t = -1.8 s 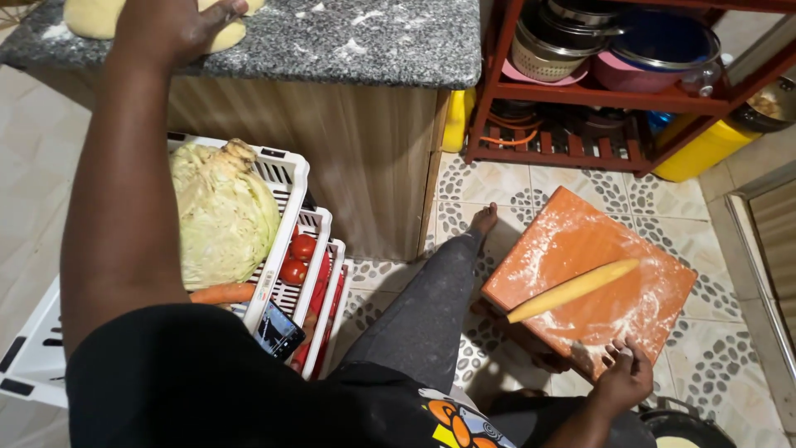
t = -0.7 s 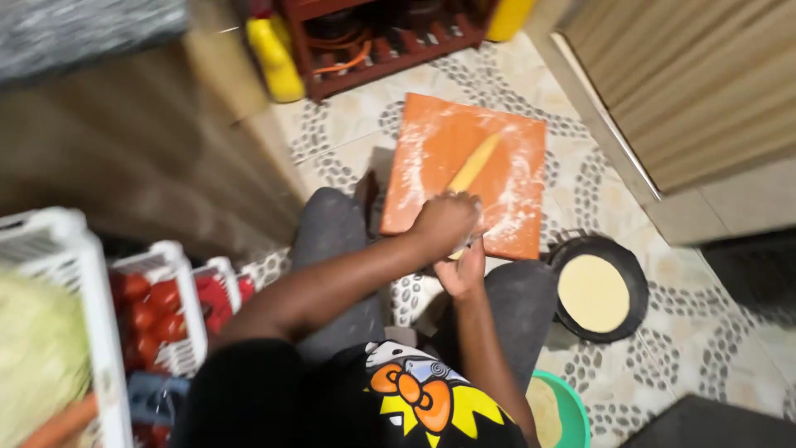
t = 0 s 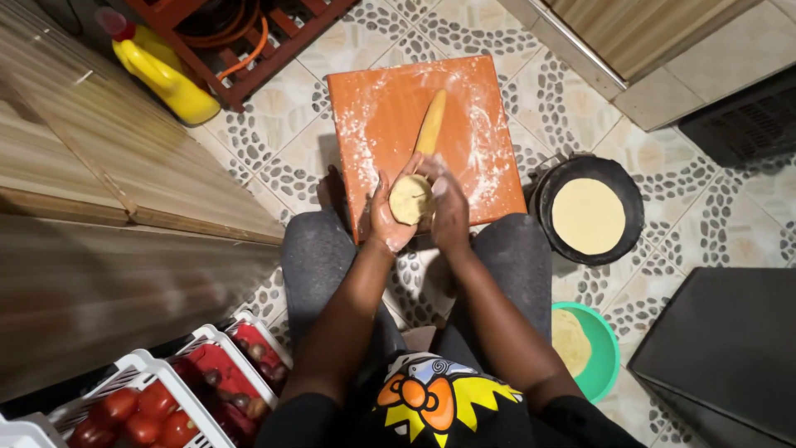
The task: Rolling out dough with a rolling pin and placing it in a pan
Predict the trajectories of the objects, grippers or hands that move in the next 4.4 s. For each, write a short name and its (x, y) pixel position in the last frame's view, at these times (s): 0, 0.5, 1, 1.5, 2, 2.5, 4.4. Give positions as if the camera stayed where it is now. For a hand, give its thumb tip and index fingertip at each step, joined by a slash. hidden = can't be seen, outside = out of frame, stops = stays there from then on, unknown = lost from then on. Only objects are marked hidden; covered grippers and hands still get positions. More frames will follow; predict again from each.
piece of pale dough: (409, 199) (405, 207) (427, 211) (424, 208) (410, 218) (393, 208) (500, 234)
left hand: (385, 169)/(419, 153) (375, 182)/(402, 157) (439, 214)/(419, 168) (365, 183)/(403, 162) (409, 183)/(420, 167) (366, 187)/(380, 156) (511, 241)/(522, 181)
right hand: (428, 187)/(417, 168) (441, 180)/(436, 154) (450, 201)/(429, 200) (423, 210)/(437, 190) (404, 203)/(414, 169) (432, 151)/(431, 145) (543, 217)/(488, 193)

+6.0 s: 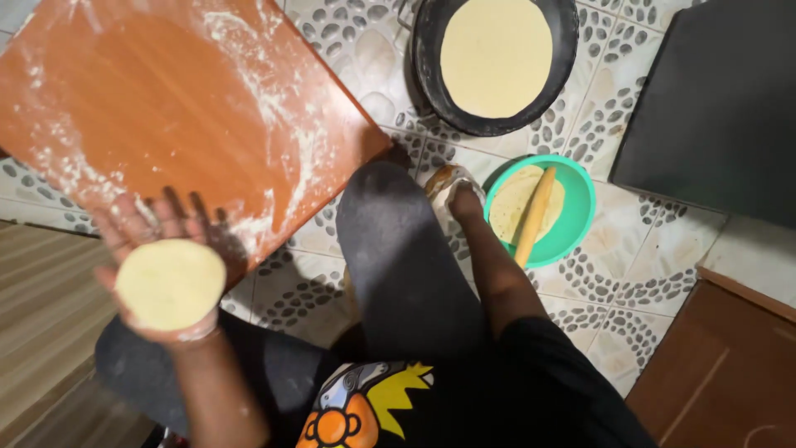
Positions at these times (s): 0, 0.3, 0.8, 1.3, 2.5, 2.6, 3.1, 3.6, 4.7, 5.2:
piece of pale dough: (170, 284) (137, 278) (76, 267) (48, 261) (29, 272) (25, 273) (35, 257) (222, 183) (179, 145) (179, 141)
left hand: (99, 276)/(98, 216) (58, 268)/(53, 212) outside outside outside outside outside (197, 144)/(160, 123) outside/(6, 179) (23, 221)/(48, 171)
right hand: (454, 196)/(458, 187) (448, 198)/(447, 195) (478, 192)/(475, 195) (379, 95)/(373, 78) (174, 106)/(165, 107) (169, 43)/(154, 42) (51, 106)/(24, 112) (229, 167)/(204, 165) (162, 138)/(150, 96) (96, 130)/(99, 70)

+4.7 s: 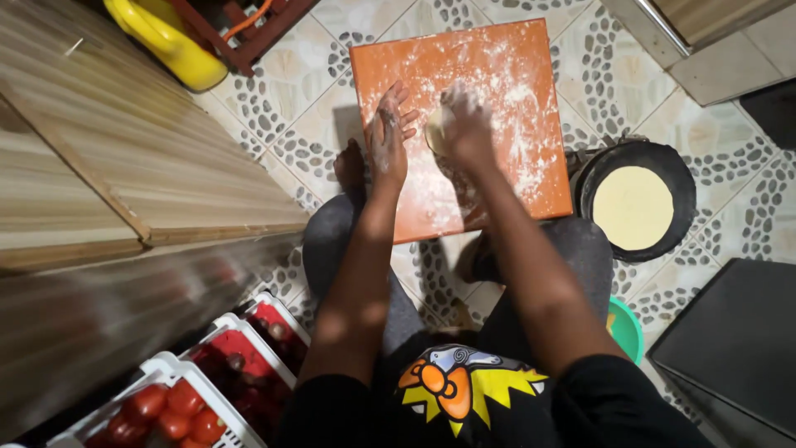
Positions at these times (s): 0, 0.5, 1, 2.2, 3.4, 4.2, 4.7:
piece of pale dough: (444, 131) (451, 128) (454, 129) (459, 125) (464, 117) (469, 111) (550, 76)
left hand: (386, 103)/(397, 84) (377, 109)/(392, 95) (391, 103)/(404, 95) (388, 134)/(397, 119) (391, 116)/(400, 108) (447, 97)/(458, 103) (383, 77)/(401, 71)
right hand: (445, 121)/(453, 97) (425, 93)/(445, 68) (462, 105)/(460, 80) (450, 101)/(455, 74) (436, 141)/(446, 125) (461, 134)/(471, 105) (536, 92)/(543, 82)

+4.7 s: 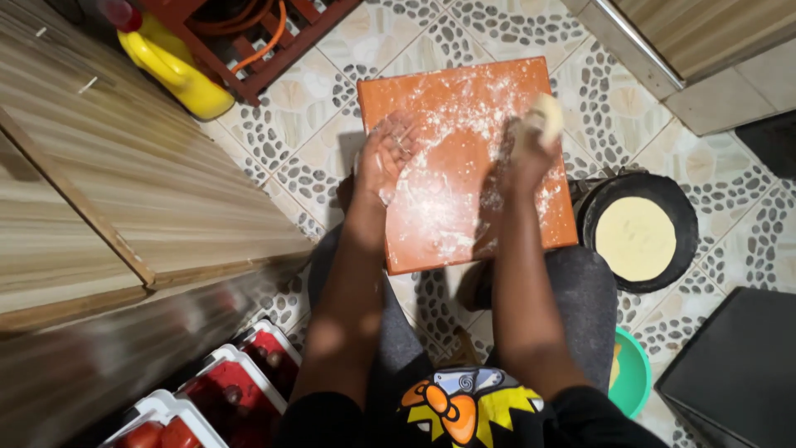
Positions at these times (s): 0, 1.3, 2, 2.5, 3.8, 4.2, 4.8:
piece of pale dough: (546, 119) (451, 180) (462, 154) (457, 172) (457, 174) (444, 157) (444, 157)
wooden rolling pin: (614, 357) (614, 357) (614, 357) (614, 357) (614, 357) (614, 357) (598, 384)
left hand: (384, 120)/(402, 113) (401, 137)/(406, 130) (443, 167)/(445, 153) (429, 187)/(435, 184) (381, 182)/(368, 177) (359, 192)/(350, 182) (353, 203)/(341, 193)
right hand: (533, 134)/(540, 124) (422, 189)/(421, 165) (479, 175)/(475, 148) (484, 191)/(481, 184) (420, 204)/(450, 171) (662, 304)/(694, 305) (568, 389)/(558, 383)

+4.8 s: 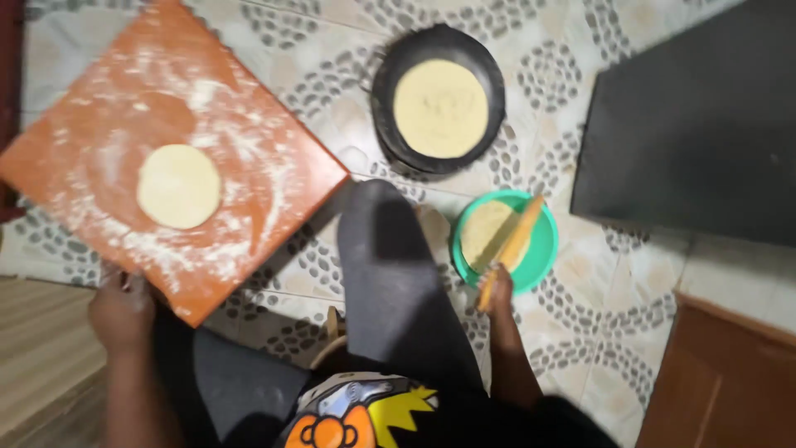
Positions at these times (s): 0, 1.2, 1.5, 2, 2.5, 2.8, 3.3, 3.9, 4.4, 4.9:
piece of pale dough: (179, 185) (179, 185) (179, 185) (179, 185) (179, 185) (179, 185) (179, 185) (208, 156) (169, 172) (85, 140)
wooden rolling pin: (511, 250) (62, 169) (44, 174) (76, 197) (56, 176) (110, 212) (172, 239) (178, 61) (75, 66) outside
left hand: (135, 270)/(123, 266) (77, 132)/outside (77, 140)/outside (139, 201)/(68, 194) (129, 171)/(45, 155) (174, 229)/(115, 215) (208, 247)/(155, 224) (169, 106)/(153, 87) (143, 131)/(141, 130) outside
right hand: (498, 264)/(490, 264) (120, 43)/(109, 5) (115, 78)/(92, 37) (187, 158)/(169, 107) (165, 118)/(147, 65) (236, 183)/(215, 143) (271, 199)/(254, 167) (291, 153)/(303, 123) (213, 154)/(222, 115) (155, 118)/(137, 59)

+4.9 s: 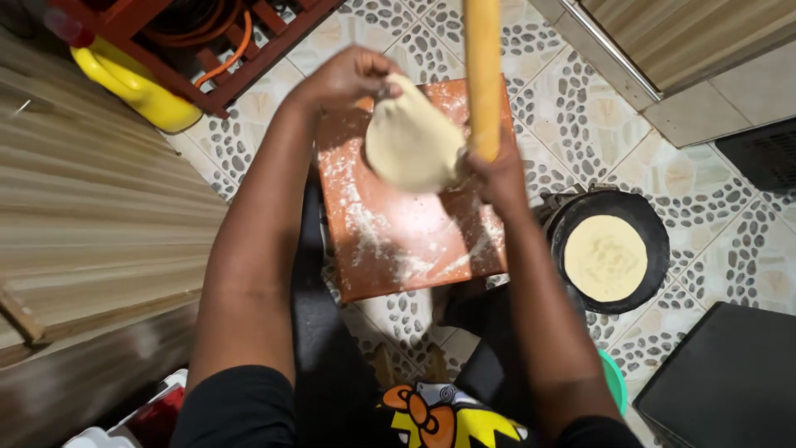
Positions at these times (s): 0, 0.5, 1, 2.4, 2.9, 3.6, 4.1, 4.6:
piece of pale dough: (413, 141) (430, 170) (426, 195) (422, 180) stops
wooden rolling pin: (483, 68) (384, 181) (466, 154) (413, 186) (413, 134) (412, 128) (415, 226) (429, 189)
left hand: (399, 93)/(405, 91) (390, 207)/(389, 201) (422, 211)/(413, 173) (389, 178)/(359, 139) (366, 91)/(327, 65) (374, 91)/(336, 60) (375, 269)/(363, 229) (415, 183)/(422, 142)
right hand: (465, 156)/(484, 116) (439, 232)/(441, 195) (480, 230)/(498, 207) (448, 163)/(449, 126) (457, 73)/(478, 41) (456, 87)/(475, 56) (460, 249)/(467, 220) (480, 223)/(497, 212)

